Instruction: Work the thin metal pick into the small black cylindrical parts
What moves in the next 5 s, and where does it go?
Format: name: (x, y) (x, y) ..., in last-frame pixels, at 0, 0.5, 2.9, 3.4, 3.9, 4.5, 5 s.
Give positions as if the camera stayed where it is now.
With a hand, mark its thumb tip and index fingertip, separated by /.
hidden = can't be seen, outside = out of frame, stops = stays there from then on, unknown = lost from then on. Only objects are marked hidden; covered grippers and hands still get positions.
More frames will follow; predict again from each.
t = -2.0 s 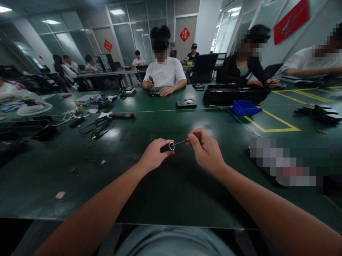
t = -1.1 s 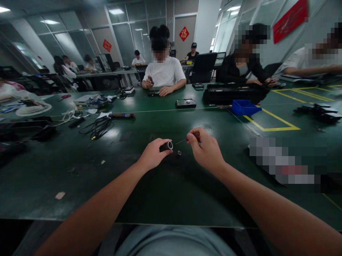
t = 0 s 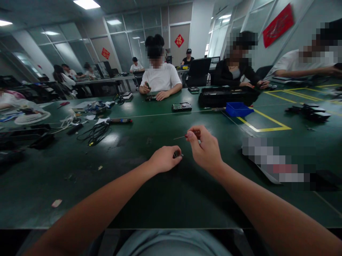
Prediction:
thin metal pick with red handle: (186, 137) (185, 137) (181, 140) (181, 141) (181, 142) (179, 144) (183, 143)
right hand: (189, 133)/(187, 134) (188, 134)/(186, 134) (183, 136)/(182, 137) (182, 137)/(182, 138) (182, 137)/(182, 139) (177, 143)/(180, 147) (185, 137)/(184, 140)

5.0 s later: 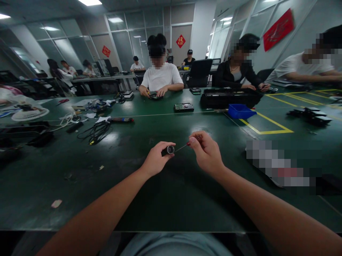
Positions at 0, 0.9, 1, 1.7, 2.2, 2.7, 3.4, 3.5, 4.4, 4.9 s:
right hand: (190, 138)/(189, 141) (189, 139)/(188, 139) (188, 140)/(187, 139) (186, 143)/(185, 143) (188, 138)/(185, 137) (189, 138)/(184, 140) (189, 135)/(187, 139) (192, 132)/(189, 137) (184, 140)/(186, 145) (187, 139)/(183, 143)

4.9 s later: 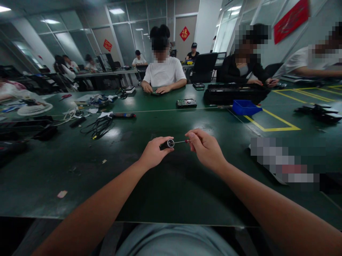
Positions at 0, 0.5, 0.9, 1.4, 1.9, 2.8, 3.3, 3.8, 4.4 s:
right hand: (190, 134)/(185, 138) (189, 136)/(186, 136) (191, 134)/(187, 137) (195, 127)/(192, 134) (194, 130)/(191, 135) (187, 134)/(190, 140) (189, 135)/(187, 138) (191, 134)/(187, 136) (192, 131)/(191, 134)

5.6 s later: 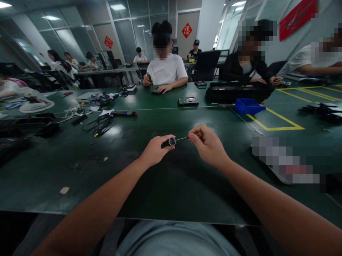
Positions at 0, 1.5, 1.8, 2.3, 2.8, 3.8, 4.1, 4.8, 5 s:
right hand: (189, 134)/(189, 136) (192, 132)/(191, 131) (196, 126)/(194, 132) (195, 127)/(192, 131) (190, 136)/(188, 137) (193, 133)/(188, 134) (192, 134)/(191, 131) (194, 129)/(191, 132) (197, 126)/(194, 132)

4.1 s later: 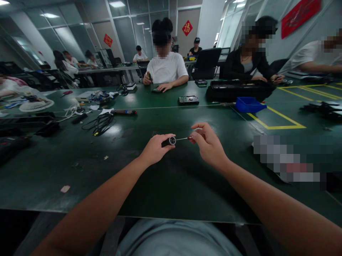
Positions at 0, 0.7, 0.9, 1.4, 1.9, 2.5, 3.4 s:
black cylinder with silver rim: (169, 142) (169, 141) (170, 141) (171, 142) (169, 142) (170, 142) (173, 151)
small dark round insert: hidden hidden hidden (175, 142) (177, 142) (178, 151) (178, 151)
left hand: (174, 146)/(176, 136) (174, 146)/(176, 136) (175, 146)/(177, 136) (174, 147)/(177, 137) (173, 147)/(175, 138) (173, 146)/(175, 138) (180, 155)/(178, 150)
right hand: (193, 133)/(191, 129) (195, 128)/(191, 131) (198, 125)/(194, 131) (197, 126)/(193, 130) (193, 131)/(191, 133) stops

